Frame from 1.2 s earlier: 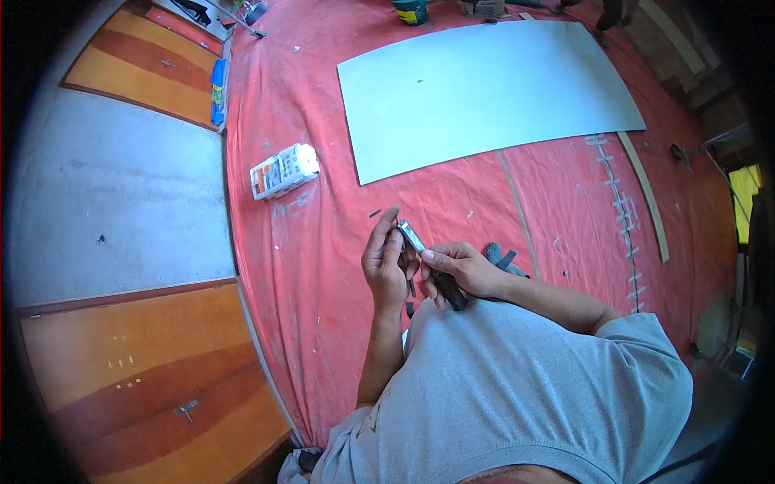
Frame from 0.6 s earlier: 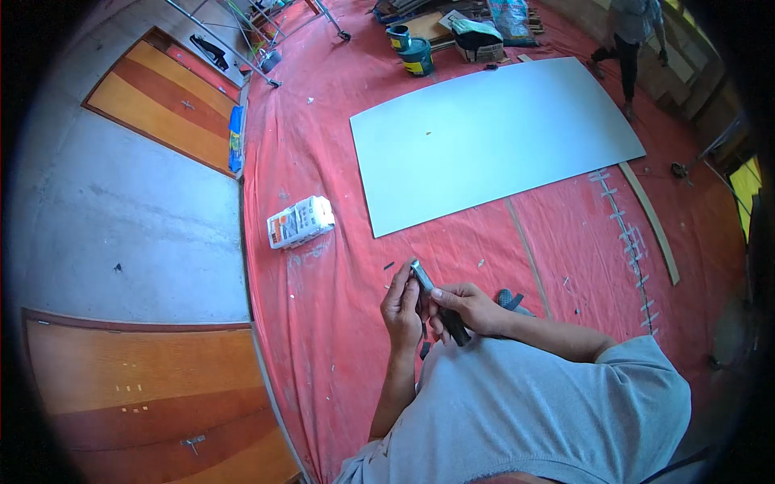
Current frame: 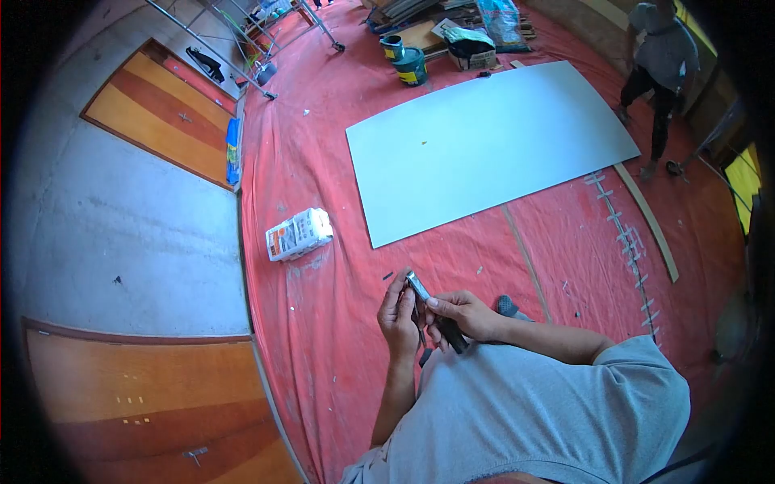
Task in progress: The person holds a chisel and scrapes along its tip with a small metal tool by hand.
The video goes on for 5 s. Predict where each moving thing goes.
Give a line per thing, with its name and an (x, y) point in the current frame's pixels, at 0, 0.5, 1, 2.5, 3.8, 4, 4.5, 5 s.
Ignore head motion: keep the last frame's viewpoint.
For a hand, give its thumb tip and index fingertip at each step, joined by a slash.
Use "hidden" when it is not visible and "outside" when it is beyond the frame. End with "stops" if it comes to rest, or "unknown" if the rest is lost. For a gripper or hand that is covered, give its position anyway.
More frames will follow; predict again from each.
chisel-like blade tool with black handle: (437, 312) (436, 312) (434, 309) (430, 312) (408, 327) (402, 323) (405, 329) (447, 324)
thin dark pencil-like tool: (417, 317) (415, 313) (415, 313) (411, 319) (392, 335) (378, 340) (379, 331) (413, 328)
left hand: (407, 289)/(405, 269) (407, 285)/(405, 266) (408, 287)/(404, 268) (403, 290)/(398, 272) (382, 309)/(374, 290) (365, 310)/(369, 303) (382, 302)/(384, 303) (428, 295)/(423, 306)
right hand: (432, 299)/(429, 323) (431, 297)/(430, 323) (430, 295)/(429, 321) (425, 298)/(425, 322) (402, 314)/(404, 337) (395, 315)/(398, 335) (398, 328)/(404, 336) (445, 329)/(448, 329)

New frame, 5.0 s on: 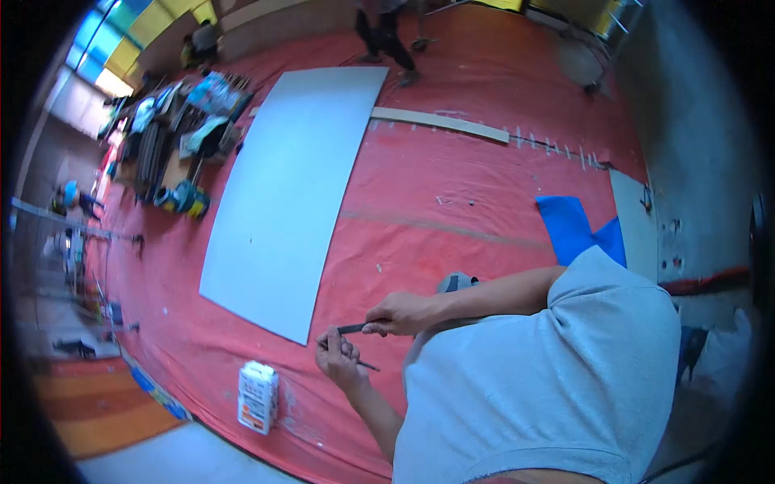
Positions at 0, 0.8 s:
chisel-like blade tool with black handle: (367, 327) (471, 205)
thin dark pencil-like tool: (349, 358) (445, 217)
left hand: (327, 327)/(334, 337) (443, 176)/(441, 194)
right hand: (368, 331)/(374, 328) (472, 208)/(470, 219)

